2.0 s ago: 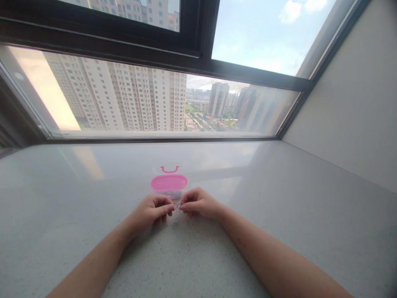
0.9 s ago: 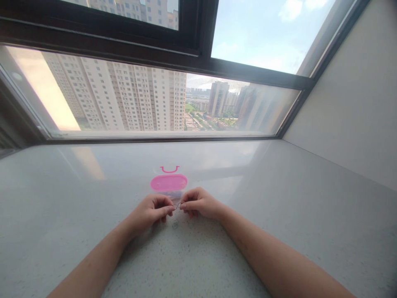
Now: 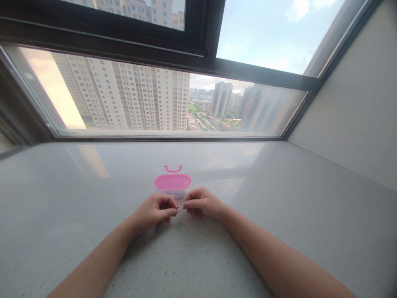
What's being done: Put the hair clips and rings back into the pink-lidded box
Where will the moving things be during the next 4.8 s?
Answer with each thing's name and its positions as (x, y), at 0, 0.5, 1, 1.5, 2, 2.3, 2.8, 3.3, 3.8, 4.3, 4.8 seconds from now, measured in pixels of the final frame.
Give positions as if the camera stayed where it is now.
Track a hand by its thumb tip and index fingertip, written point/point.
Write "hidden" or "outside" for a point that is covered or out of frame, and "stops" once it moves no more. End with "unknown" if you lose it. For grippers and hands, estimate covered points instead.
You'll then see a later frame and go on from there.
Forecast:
left hand: (178, 212)/(176, 213) (179, 207)/(176, 213) (176, 202)/(172, 208) stops

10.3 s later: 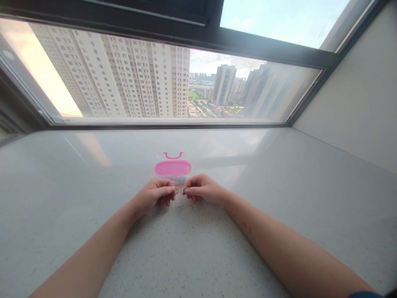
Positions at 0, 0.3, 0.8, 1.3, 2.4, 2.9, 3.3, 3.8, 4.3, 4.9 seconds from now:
small dark ring: (176, 191) (176, 190) (177, 187) (167, 177) (166, 162) (168, 165) stops
left hand: (175, 189)/(173, 196) (176, 187)/(175, 193) (178, 189)/(176, 193) (170, 180)/(167, 182) (168, 167)/(166, 170) (171, 170)/(167, 173) (179, 206)/(179, 205) (178, 201)/(179, 204) (180, 197)/(177, 192) (180, 198)/(178, 195)
right hand: (184, 192)/(184, 195) (183, 191)/(181, 194) (180, 189)/(179, 193) (180, 187)/(179, 191) (181, 190)/(180, 192) (182, 192)/(180, 193) (194, 212)/(190, 204) (193, 203)/(190, 203) (186, 198)/(185, 192) (184, 203)/(183, 199)

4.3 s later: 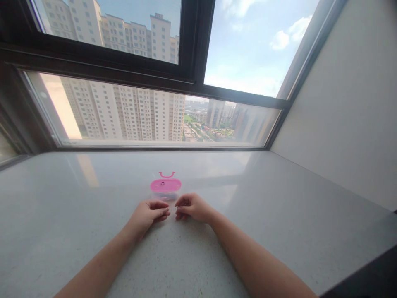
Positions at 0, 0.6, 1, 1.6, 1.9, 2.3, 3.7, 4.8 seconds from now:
left hand: (171, 210)/(168, 207) (171, 211)/(169, 209) (171, 208)/(170, 210) (175, 210)/(172, 215) (173, 209)/(170, 213) (173, 210)/(170, 214) stops
right hand: (176, 210)/(175, 207) (174, 215)/(174, 213) (173, 209)/(172, 211) (171, 209)/(172, 214) (170, 212)/(171, 216) (170, 214)/(171, 218) (176, 206)/(176, 211) (176, 206)/(178, 210)

